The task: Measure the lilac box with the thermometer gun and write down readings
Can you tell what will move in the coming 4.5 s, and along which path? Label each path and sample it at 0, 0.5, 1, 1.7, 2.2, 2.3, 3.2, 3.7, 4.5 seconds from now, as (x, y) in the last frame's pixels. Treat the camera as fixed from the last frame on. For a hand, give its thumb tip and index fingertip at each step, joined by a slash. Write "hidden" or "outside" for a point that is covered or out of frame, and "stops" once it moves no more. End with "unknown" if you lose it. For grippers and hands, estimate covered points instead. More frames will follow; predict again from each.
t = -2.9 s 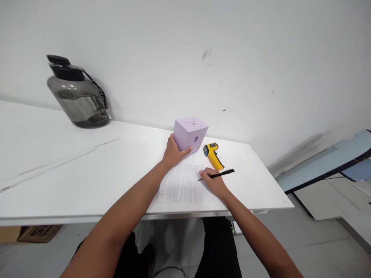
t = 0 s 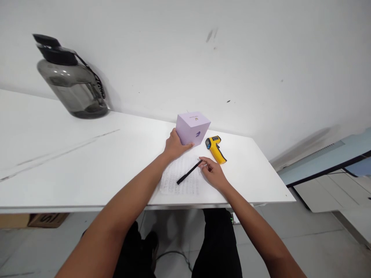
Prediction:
lilac box: (193, 128) (191, 129) (185, 128) (183, 127) (185, 129) stops
yellow thermometer gun: (215, 149) (213, 143) (216, 140) (208, 141) (208, 140) (208, 141) (217, 138) stops
left hand: (193, 144)/(179, 130) (192, 144)/(178, 130) (186, 135)/(174, 129) stops
right hand: (200, 167)/(196, 159) (205, 149)/(214, 143) (206, 144)/(211, 140) (193, 149)/(202, 132) (193, 149)/(204, 132) (193, 149)/(204, 132) (198, 143)/(212, 130) (200, 144)/(215, 130) (201, 143)/(215, 130)

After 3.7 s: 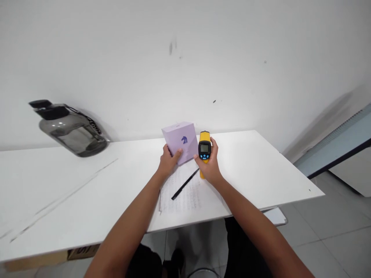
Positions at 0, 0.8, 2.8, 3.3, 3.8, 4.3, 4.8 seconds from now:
yellow thermometer gun: (205, 149) (205, 148) (200, 151) (200, 151) (199, 151) (212, 142) (214, 147)
right hand: (191, 155)/(207, 135) (193, 154)/(207, 136) (188, 159)/(201, 137) (189, 159)/(201, 136) (189, 159)/(201, 137) (202, 149)/(215, 132) (210, 154)/(214, 142)

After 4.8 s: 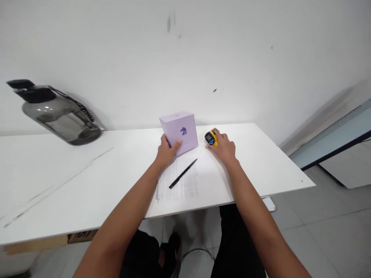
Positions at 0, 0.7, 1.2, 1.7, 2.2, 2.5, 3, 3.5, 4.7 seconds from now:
lilac box: (180, 133) (180, 132) (182, 132) (188, 132) stops
yellow thermometer gun: (212, 138) (208, 141) (213, 147) stops
black pen: (183, 173) (183, 173) (210, 179) (215, 170) stops
left hand: (181, 140)/(170, 135) (181, 140)/(170, 134) (183, 140)/(171, 134) (189, 146)/(177, 136) stops
right hand: (208, 145)/(213, 133) (204, 148)/(206, 139) (196, 169)/(197, 168) (196, 167)/(205, 175) (195, 169)/(203, 177) (195, 168)/(204, 176) (196, 168)/(205, 176) (196, 167)/(207, 175) (196, 165)/(203, 173)

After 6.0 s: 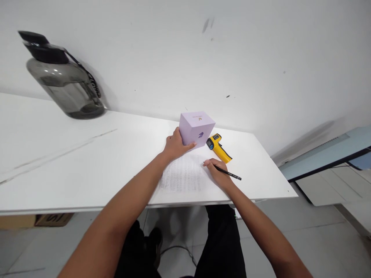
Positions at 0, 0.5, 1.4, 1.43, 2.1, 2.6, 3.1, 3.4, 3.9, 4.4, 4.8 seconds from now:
lilac box: (197, 129) (196, 129) (190, 128) stops
yellow thermometer gun: (218, 148) (218, 148) (225, 132) (227, 131) (206, 138) (204, 138) (208, 136) (216, 134) stops
black pen: (223, 171) (192, 167) (188, 158) stops
left hand: (195, 143)/(184, 131) (195, 143)/(184, 130) (189, 134)/(177, 127) stops
right hand: (202, 161)/(202, 168) (202, 164)/(198, 155) (218, 131)/(218, 135) (220, 129)/(218, 133) (196, 144)/(199, 145) (194, 144)/(198, 146) (199, 142)/(202, 142) (206, 139)/(209, 139) stops

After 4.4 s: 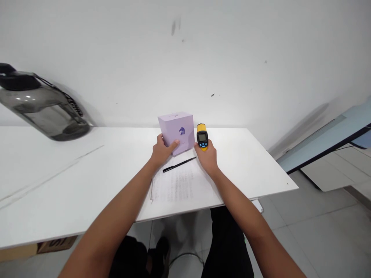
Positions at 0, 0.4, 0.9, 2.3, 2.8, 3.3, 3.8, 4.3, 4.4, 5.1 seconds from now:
yellow thermometer gun: (202, 137) (202, 138) (201, 138) (206, 135) (205, 140) (208, 146) stops
black pen: (179, 164) (179, 164) (179, 164) (179, 164) (179, 164) (177, 163) (213, 183) (208, 176) stops
right hand: (194, 143)/(199, 143) (194, 144)/(198, 143) (193, 144)/(198, 143) (203, 143)/(210, 135) (205, 145)/(208, 142) (190, 160)/(187, 162) (195, 171)/(196, 181) (191, 172)/(199, 181) stops

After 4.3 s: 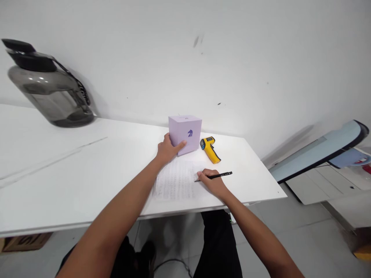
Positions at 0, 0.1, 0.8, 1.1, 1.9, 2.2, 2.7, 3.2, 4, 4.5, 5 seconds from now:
yellow thermometer gun: (210, 150) (210, 150) (210, 150) (210, 150) (210, 150) (210, 150) (210, 150) (210, 144) (199, 144) (198, 144) (204, 143)
black pen: (214, 176) (215, 176) (215, 176) (216, 176) (216, 176) (217, 184) (190, 170) (195, 168) stops
right hand: (194, 173)/(200, 182) (195, 173)/(201, 182) (196, 173)/(201, 183) (196, 173)/(202, 183) (197, 173)/(205, 183) (199, 171)/(199, 176) (199, 161)/(195, 157) (206, 148)/(209, 149) (191, 155)/(194, 154) (191, 155)/(193, 154) (195, 152)/(197, 147)

